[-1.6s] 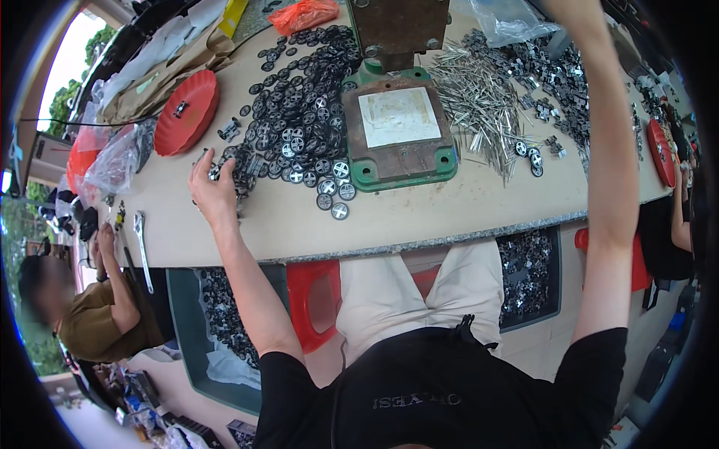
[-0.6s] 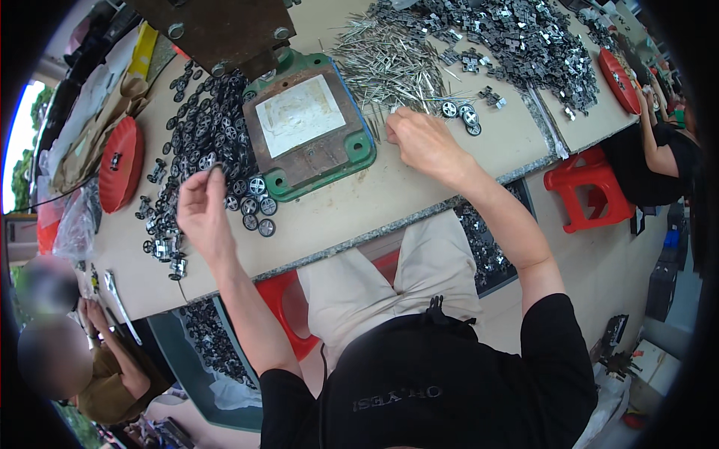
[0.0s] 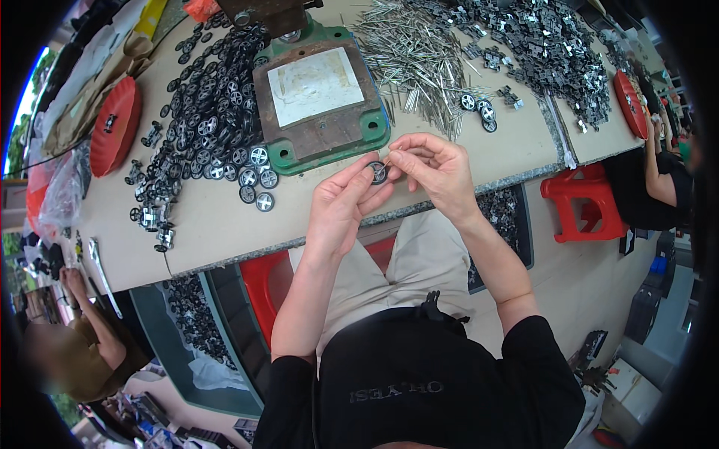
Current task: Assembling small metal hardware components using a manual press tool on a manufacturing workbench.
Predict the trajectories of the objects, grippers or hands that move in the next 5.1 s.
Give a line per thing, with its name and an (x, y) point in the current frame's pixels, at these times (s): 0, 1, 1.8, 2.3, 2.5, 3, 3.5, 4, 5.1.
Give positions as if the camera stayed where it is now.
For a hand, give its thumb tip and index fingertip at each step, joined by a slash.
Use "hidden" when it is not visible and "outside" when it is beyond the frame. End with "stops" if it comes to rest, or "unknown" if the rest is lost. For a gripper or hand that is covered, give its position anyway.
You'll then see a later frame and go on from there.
black wheel with silver spokes: (376, 173) (387, 168) (396, 171) (397, 171) (397, 172) (398, 175) (396, 176) (388, 173) (395, 179)
thin metal axle pin: (385, 164) (395, 157) (413, 161) (416, 160) (416, 161) (417, 165) (412, 168) (401, 163) (423, 165)
small grey metal chassis: (510, 98) (512, 96) (430, 140) (435, 139) (434, 141) (432, 148) (406, 166) (398, 163) (408, 167)
black wheel with silver spokes: (488, 114) (488, 114) (488, 114) (488, 114) (488, 114) (488, 114) (488, 114) (488, 114) (439, 160)
left hand: (366, 171)/(375, 155) (374, 169)/(387, 148) (384, 173)/(395, 151) (389, 174)/(396, 153) (389, 174)/(395, 153) (391, 178)/(395, 155) (386, 177)/(392, 155) (375, 172)/(384, 150) (387, 177)/(398, 157)
right hand: (397, 154)/(388, 147) (481, 112)/(480, 93) (451, 140)/(439, 129) (453, 144)/(445, 130) (450, 151)/(444, 132) (440, 160)/(440, 137) (425, 169)/(421, 146) (483, 59)/(491, 48) (443, 170)/(426, 147)

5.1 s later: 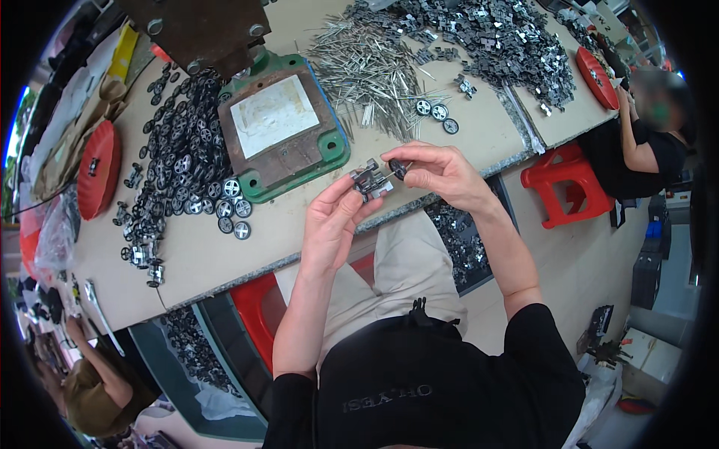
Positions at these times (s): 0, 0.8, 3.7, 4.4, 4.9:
black wheel with silver spokes: hidden hidden hidden (231, 165) (327, 186)
left hand: (352, 193)/(361, 172) (354, 197)/(355, 173) (139, 198)/(124, 191) (231, 174)/(226, 152) (320, 192)/(325, 168)
right hand: (404, 178)/(386, 159) (383, 187)/(380, 178) outside (389, 124)/(401, 122) (381, 109)/(387, 113)

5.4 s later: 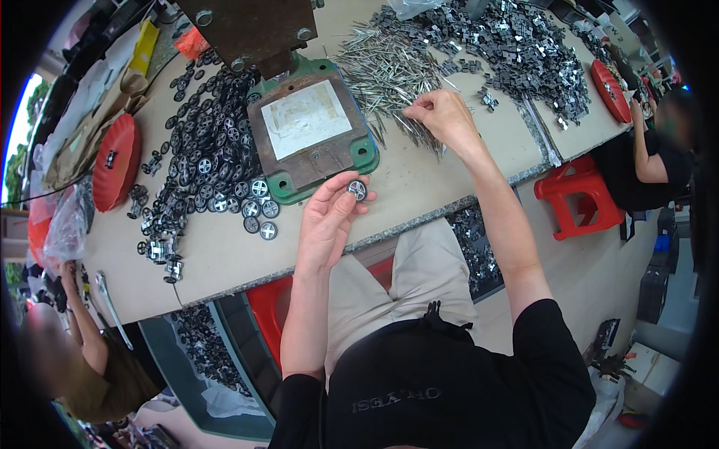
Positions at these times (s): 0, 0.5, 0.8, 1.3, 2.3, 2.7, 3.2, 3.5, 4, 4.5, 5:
black wheel with silver spokes: (356, 190) (355, 190) (356, 192) (356, 192) (363, 194) (365, 195) (368, 199) stops
thin metal axle pin: hidden (399, 129) (363, 179) (360, 186) (374, 185) (379, 184) (387, 186) stops
small grey metal chassis: (488, 99) (488, 99) (488, 99) (488, 99) (492, 97) (461, 131) (411, 164) (407, 168) (402, 177) (384, 188) (387, 185)
right hand: (409, 111)/(414, 111) (408, 117)/(406, 113) (377, 163)/(372, 158) (371, 188)/(371, 183) (481, 101)/(490, 91) (469, 123)/(453, 133) (414, 175)/(404, 169) (411, 177)/(403, 172) (405, 189)/(399, 182) (440, 153)/(439, 134) (464, 130)/(463, 122)

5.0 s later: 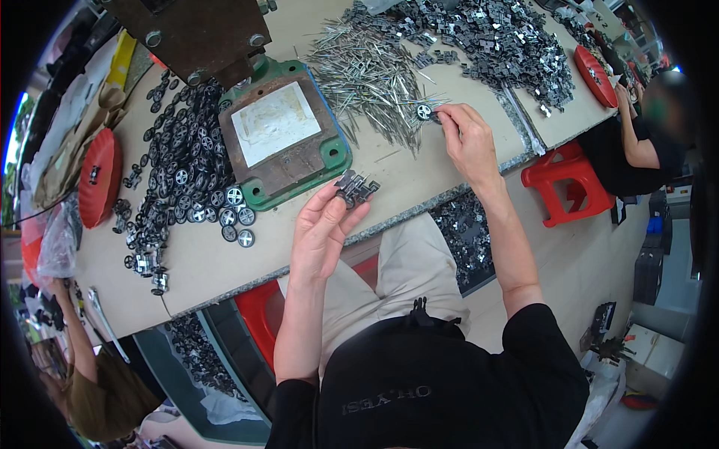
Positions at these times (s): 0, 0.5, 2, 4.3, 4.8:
black wheel with silver spokes: (345, 199) hidden (354, 200) (261, 120) hidden
thin metal axle pin: (358, 189) hidden (374, 183) hidden hidden
small grey metal chassis: (356, 187) hidden (364, 192) (256, 112) (127, 218)
black wheel with silver spokes: (437, 117) (434, 161) (381, 174) (258, 102) hidden
right hand: (439, 123)/(438, 115) (439, 167)/(434, 147) (384, 181)/(382, 176) unknown

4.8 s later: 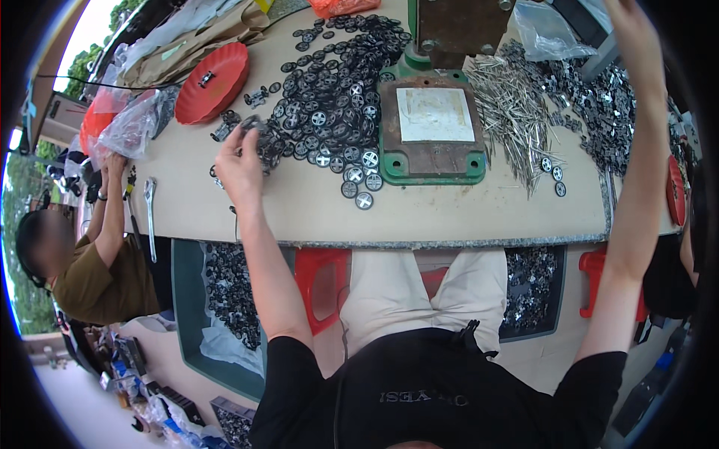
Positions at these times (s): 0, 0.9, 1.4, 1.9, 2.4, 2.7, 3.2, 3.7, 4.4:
small grey metal chassis: (249, 126) (271, 174) (285, 204) stops
black wheel with silver spokes: hidden hidden (350, 186) (444, 214) (457, 213) (456, 214) (454, 213) (465, 211) (470, 211)
thin metal axle pin: (509, 187) (509, 187) (509, 187) (490, 194) (469, 202) (467, 205) hidden hidden (482, 205)
left hand: (258, 130)/(250, 122) (278, 171)/(270, 161) (348, 192)/(340, 181) (440, 211)/(449, 198) (451, 208)/(457, 193) (451, 209)/(458, 194) (450, 216)/(458, 195) (457, 209)/(465, 190) (465, 212)/(471, 193)
right hand: (594, 7)/outside (524, 197)/(521, 190) (525, 197)/(523, 190) (507, 187)/(510, 183) (477, 198)/(471, 193) (474, 202)/(469, 195) (475, 217)/(474, 201) (570, 147)/(570, 139) (546, 185)/(528, 172)

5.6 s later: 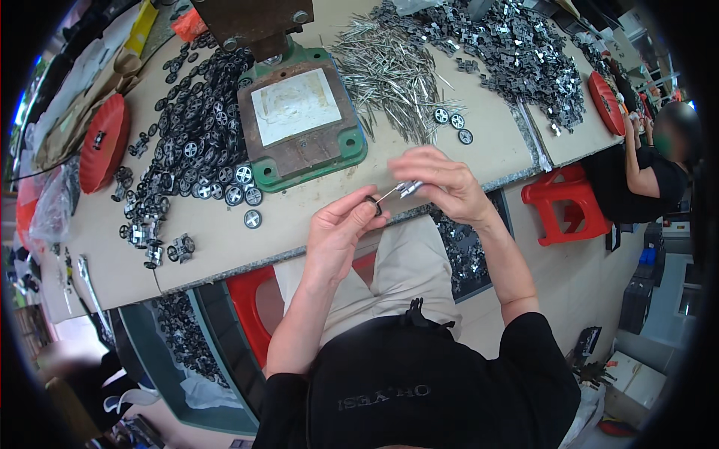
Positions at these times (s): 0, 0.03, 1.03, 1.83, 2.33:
small grey metal chassis: (409, 186) (410, 181) (404, 174) (388, 194) (377, 193)
right hand: (417, 186)/(401, 170) (417, 182)/(400, 163) (411, 190)/(411, 152) (389, 208)/(401, 160) (472, 134)/(472, 124)

